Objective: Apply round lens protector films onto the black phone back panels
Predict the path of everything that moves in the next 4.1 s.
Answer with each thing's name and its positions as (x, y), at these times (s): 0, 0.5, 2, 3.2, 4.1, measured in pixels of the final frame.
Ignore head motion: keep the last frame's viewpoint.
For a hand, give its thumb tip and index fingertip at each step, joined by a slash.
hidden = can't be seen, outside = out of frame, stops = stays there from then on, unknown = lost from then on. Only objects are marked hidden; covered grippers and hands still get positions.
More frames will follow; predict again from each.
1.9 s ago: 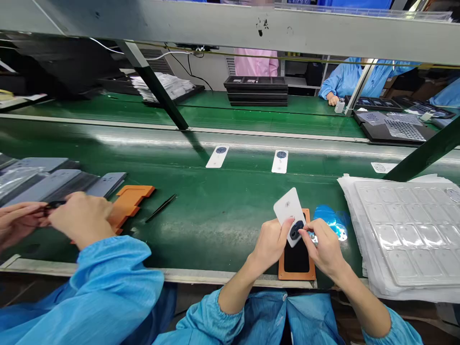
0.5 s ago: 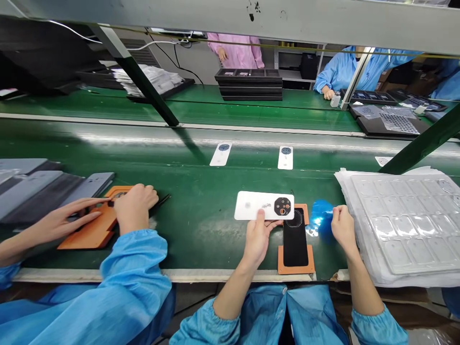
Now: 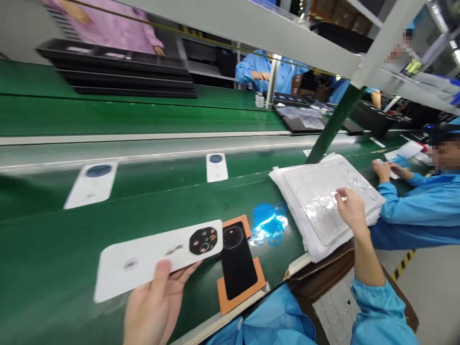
white phone back panel: (160, 259) (160, 261) (126, 279) (237, 257) (238, 259)
round lens protector: (341, 196) hidden (232, 239) hidden hidden
left hand: (177, 255)/(179, 242) (161, 261)/(167, 248) (116, 286)/(137, 266) (225, 260)/(237, 246) (220, 270)/(231, 248)
right hand: (337, 195)/(336, 195) (369, 176)/(375, 187) (230, 230)/(238, 236) (253, 252)/(234, 247) (254, 249)/(235, 242)

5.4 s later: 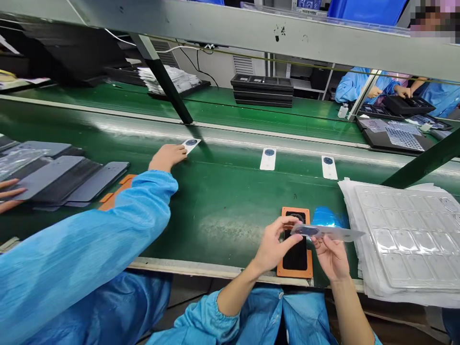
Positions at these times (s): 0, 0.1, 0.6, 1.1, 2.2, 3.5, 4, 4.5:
white phone back panel: (327, 232) (324, 234) (332, 239) (332, 240) (291, 221) (337, 165) stops
left hand: (300, 236)/(298, 220) (308, 241)/(307, 231) (316, 246)/(320, 245) (312, 244)/(319, 246) (298, 235)/(298, 232) (285, 194)/(283, 182) unknown
right hand: (324, 237)/(317, 225) (326, 236)/(314, 227) (331, 235)/(317, 234) (330, 240)/(328, 236) (308, 236)/(304, 233) (338, 169)/(341, 169) outside (451, 213)/(454, 213)

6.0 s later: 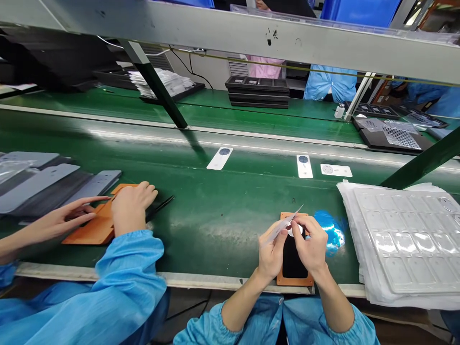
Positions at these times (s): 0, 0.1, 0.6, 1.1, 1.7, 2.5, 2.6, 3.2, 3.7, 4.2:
white phone back panel: (285, 224) (285, 224) (290, 230) (269, 210) (298, 246) (296, 246) (296, 246) (296, 245) (324, 237) (335, 238)
left hand: (284, 230)/(291, 219) (284, 231)/(291, 219) (290, 237)/(294, 219) (269, 213)/(276, 211) (286, 245)/(300, 236) (283, 245)/(293, 235) (284, 246)/(293, 235) (283, 251)/(294, 235) (312, 247)/(313, 240) (307, 241)/(307, 243)
right hand: (296, 223)/(291, 222) (295, 223)/(291, 223) (298, 223)/(291, 221) (324, 222)/(325, 228) (313, 247)/(298, 237) (310, 246)/(295, 233) (311, 247)/(296, 233) (311, 250)/(297, 235) (326, 239)/(326, 235) (325, 241)/(326, 237)

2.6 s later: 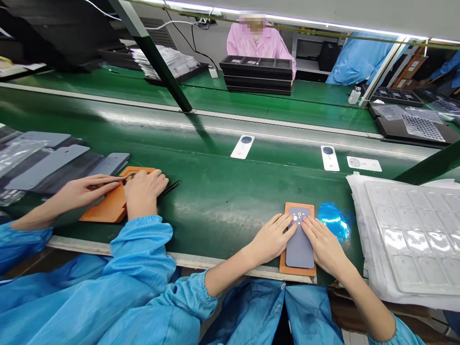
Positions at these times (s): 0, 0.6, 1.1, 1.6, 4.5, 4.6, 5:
white phone back panel: (300, 238) (300, 236) (331, 233) (342, 234) (347, 166) stops
white phone back panel: (330, 158) (330, 158) (330, 158) (330, 158) hidden (275, 200) (257, 209)
round blue backing film: hidden hidden hidden hidden hidden (275, 217) (265, 218)
round lens protector: hidden hidden hidden hidden (402, 233) (360, 234) (302, 220)
left hand: (288, 237)/(297, 226) (287, 241)/(298, 226) (318, 242)/(320, 235) (312, 235)/(312, 236) unknown
right hand: (315, 240)/(301, 225) (315, 242)/(301, 227) (333, 234)/(333, 230) (332, 236)/(333, 232) (377, 222)/(375, 217) (345, 229)/(341, 227) (301, 227)/(295, 221)

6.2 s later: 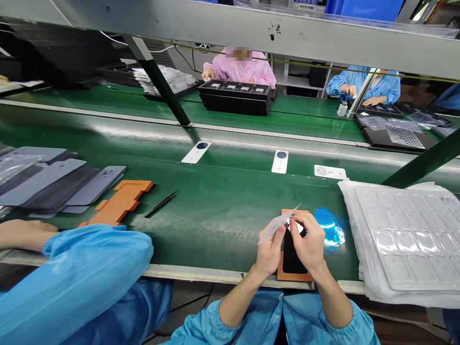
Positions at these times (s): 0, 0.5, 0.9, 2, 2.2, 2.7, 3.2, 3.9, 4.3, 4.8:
white phone back panel: (279, 224) (285, 220) (274, 207) (297, 244) (297, 244) (297, 243) (296, 245) (297, 243) (297, 244) (320, 229)
round blue backing film: (292, 214) (299, 213) (325, 221) hidden hidden hidden hidden hidden hidden hidden
left hand: (284, 227)/(289, 217) (285, 223)/(289, 215) (275, 213)/(280, 209) (283, 241)/(294, 230) (285, 244)/(293, 230) (287, 245)/(294, 231) (299, 216)/(297, 216) (301, 223)/(298, 212) (306, 224)/(301, 214) (288, 222)/(289, 207)
right hand: (295, 221)/(290, 220) (303, 218)/(301, 220) (341, 227)/(340, 231) (310, 242)/(298, 228) (310, 244)/(298, 228) (306, 248)/(298, 231) (308, 250)/(298, 231) (313, 263)/(301, 236) (314, 263)/(300, 236) (323, 239)/(313, 233)

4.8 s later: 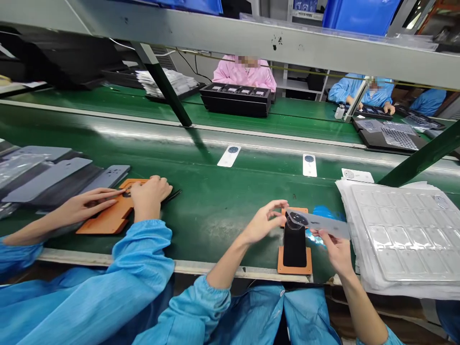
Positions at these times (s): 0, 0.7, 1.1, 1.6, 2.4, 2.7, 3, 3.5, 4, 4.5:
white phone back panel: (318, 224) (312, 212) (300, 164) stops
white phone back panel: (309, 165) (309, 165) (309, 165) (317, 162) (278, 183) (272, 181) (268, 181) (265, 182) stops
round lens protector: hidden hidden hidden hidden hidden hidden hidden (417, 183) (291, 219) (292, 220)
left hand: (288, 217)/(289, 203) (292, 211)/(287, 213) (278, 190)/(276, 191) (279, 192)/(279, 194) (277, 188)/(276, 187) (272, 186)/(271, 185) (269, 183)/(270, 182) stops
right hand: (321, 234)/(312, 228) (295, 214)/(298, 212) (271, 172)/(275, 175) (316, 161)/(322, 159) (433, 191)/(441, 193) (435, 195)/(440, 198) unknown

